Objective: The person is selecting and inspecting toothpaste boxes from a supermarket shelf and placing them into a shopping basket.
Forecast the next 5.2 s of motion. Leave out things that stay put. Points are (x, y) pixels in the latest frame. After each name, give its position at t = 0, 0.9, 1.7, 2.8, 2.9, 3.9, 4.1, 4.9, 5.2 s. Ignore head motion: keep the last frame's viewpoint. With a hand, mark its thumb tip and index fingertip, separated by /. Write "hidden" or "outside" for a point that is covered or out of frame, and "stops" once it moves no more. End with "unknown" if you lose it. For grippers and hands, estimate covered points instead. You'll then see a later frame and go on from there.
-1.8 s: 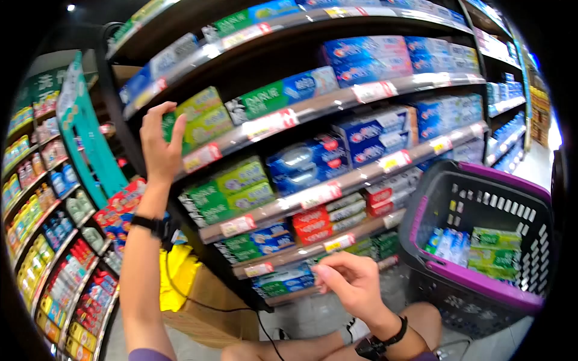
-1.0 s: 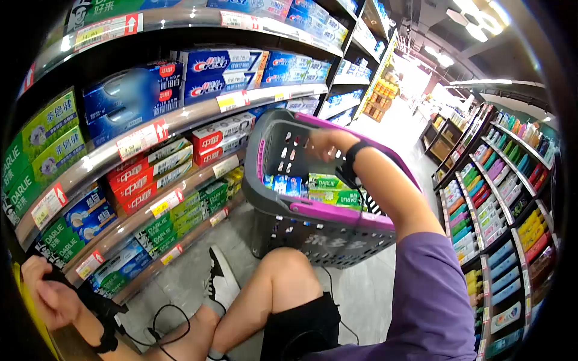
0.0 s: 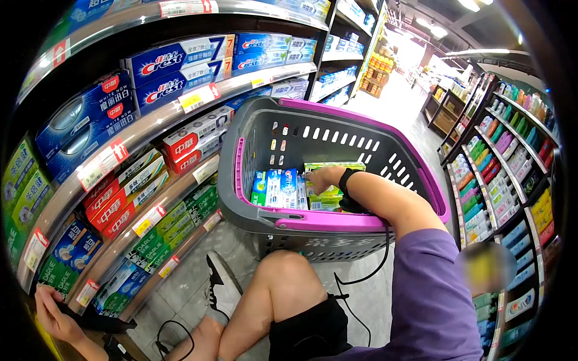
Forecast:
large green Darlie jasmine toothpaste box: (329, 192) (312, 129) hidden (92, 278) (94, 281) (91, 287) (85, 298) (155, 233) (156, 234)
right hand: (315, 190)/(310, 178) (331, 121)/(326, 101) unknown

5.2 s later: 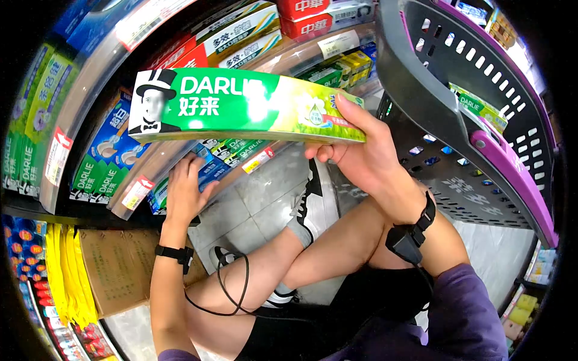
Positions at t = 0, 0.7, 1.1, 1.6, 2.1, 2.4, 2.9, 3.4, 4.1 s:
large green Darlie jasmine toothpaste box: (250, 106) (258, 93) (266, 92) (279, 88) (280, 79) (283, 78) (281, 82) (277, 85) (277, 90)
left hand: (212, 180)/(199, 155) (199, 182)/(178, 156) (200, 179)/(180, 153) (218, 150)/(193, 128) (225, 145)/(205, 124) (227, 151)/(212, 134) (232, 152)/(207, 124) stops
right hand: (346, 94)/(314, 101) (343, 97)/(307, 102) (340, 96)/(312, 101) (346, 90)/(316, 97) (356, 83)/(326, 88) (363, 81)/(332, 88) (360, 83)/(330, 91) (356, 85)/(327, 93) (354, 88)/(326, 94)

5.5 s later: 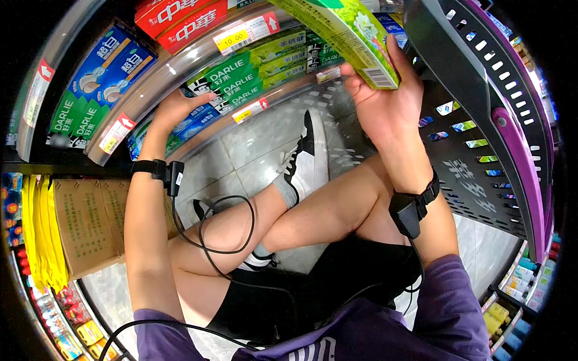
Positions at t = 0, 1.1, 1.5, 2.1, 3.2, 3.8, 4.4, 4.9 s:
large green Darlie jasmine toothpaste box: (336, 25) (301, 19) (301, 15) (305, 14) (283, 27) (281, 24) (273, 28) (273, 28)
left hand: (213, 93)/(197, 72) (208, 96)/(186, 76) (208, 96)/(190, 77) (215, 101)/(203, 95) (204, 92)/(181, 71) (206, 91)/(186, 71) (208, 92)/(190, 69) (207, 90)/(193, 75)
right hand: (393, 39)/(361, 35) (386, 40)/(351, 39) (386, 39)/(351, 39) (382, 38)/(350, 39) (369, 41)/(333, 38) stops

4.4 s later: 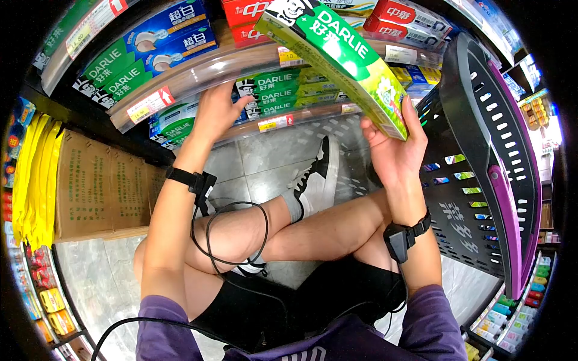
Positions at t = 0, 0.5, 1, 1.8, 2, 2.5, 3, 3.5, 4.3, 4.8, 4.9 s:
large green Darlie jasmine toothpaste box: (340, 61) (339, 61) (343, 59) (341, 61) (339, 63) (336, 63) (328, 75) (341, 63) (335, 66) (343, 58) (354, 57)
small green Darlie tea toothpaste box: (290, 79) (289, 84) (265, 155) (268, 158) (270, 160) (274, 171) (274, 163) (282, 128) (277, 88) (279, 82) (284, 81)
left hand: (251, 95)/(240, 67) (252, 94)/(242, 75) (261, 110)/(272, 96) (255, 172)/(257, 144) (256, 159)/(259, 150) (268, 168)/(263, 163) (258, 183)/(262, 161) (247, 151)/(258, 129) (250, 101)/(236, 83) (250, 97)/(236, 75) (253, 94)/(242, 70)
right hand: (410, 97)/(383, 87) (409, 97)/(382, 88) (412, 96)/(386, 86) (409, 96)/(382, 89) (409, 96)/(382, 90) (407, 96)/(380, 90) (396, 97)/(374, 92) (410, 96)/(383, 90) (408, 97)/(383, 91) (412, 97)/(382, 88) (415, 96)/(388, 86)

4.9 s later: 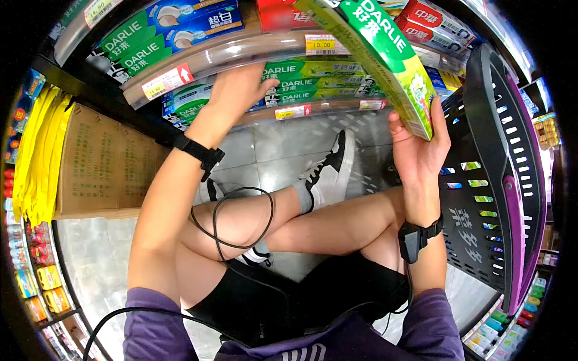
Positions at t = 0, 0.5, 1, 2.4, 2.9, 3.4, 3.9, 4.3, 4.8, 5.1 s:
large green Darlie jasmine toothpaste box: (381, 52) (399, 54) (393, 52) outside (398, 30) (314, 6) (303, 29) outside outside hidden
small green Darlie tea toothpaste box: (307, 69) (321, 68) (325, 68) hidden hidden hidden hidden hidden hidden hidden
left hand: (274, 79)/(264, 55) (287, 76)/(281, 55) (290, 92)/(291, 65) (185, 103)/outside (233, 125)/outside (188, 94)/outside (159, 82)/(106, 2) unknown

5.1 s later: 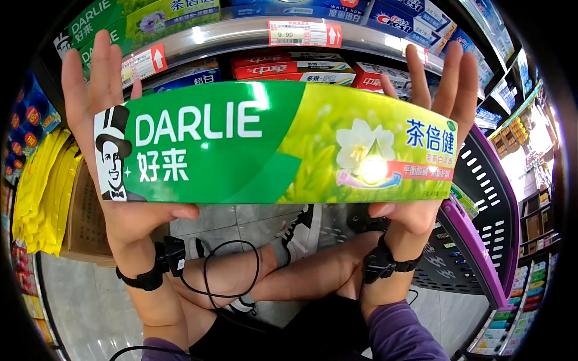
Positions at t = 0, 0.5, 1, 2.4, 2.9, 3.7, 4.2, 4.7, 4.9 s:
large green Darlie jasmine toothpaste box: (278, 143) (255, 137) (244, 133) (248, 148) (267, 143) (286, 173) (288, 182) (278, 187) (275, 189)
left hand: (203, 214)/(71, 56) (142, 235)/(52, 69) (127, 181)/(130, 58) (169, 179)/(123, 37) (149, 219)/(124, 44) (213, 258)/(191, 136) (213, 231)/(207, 142) (205, 238)/(204, 145) (202, 247)/(201, 145)
right hand: (363, 231)/(463, 53) (393, 213)/(469, 62) (359, 198)/(473, 56) (363, 209)/(454, 53) (368, 217)/(437, 77) (389, 248)/(445, 88) (382, 208)/(415, 108) (392, 244)/(452, 53) (392, 235)/(443, 54)

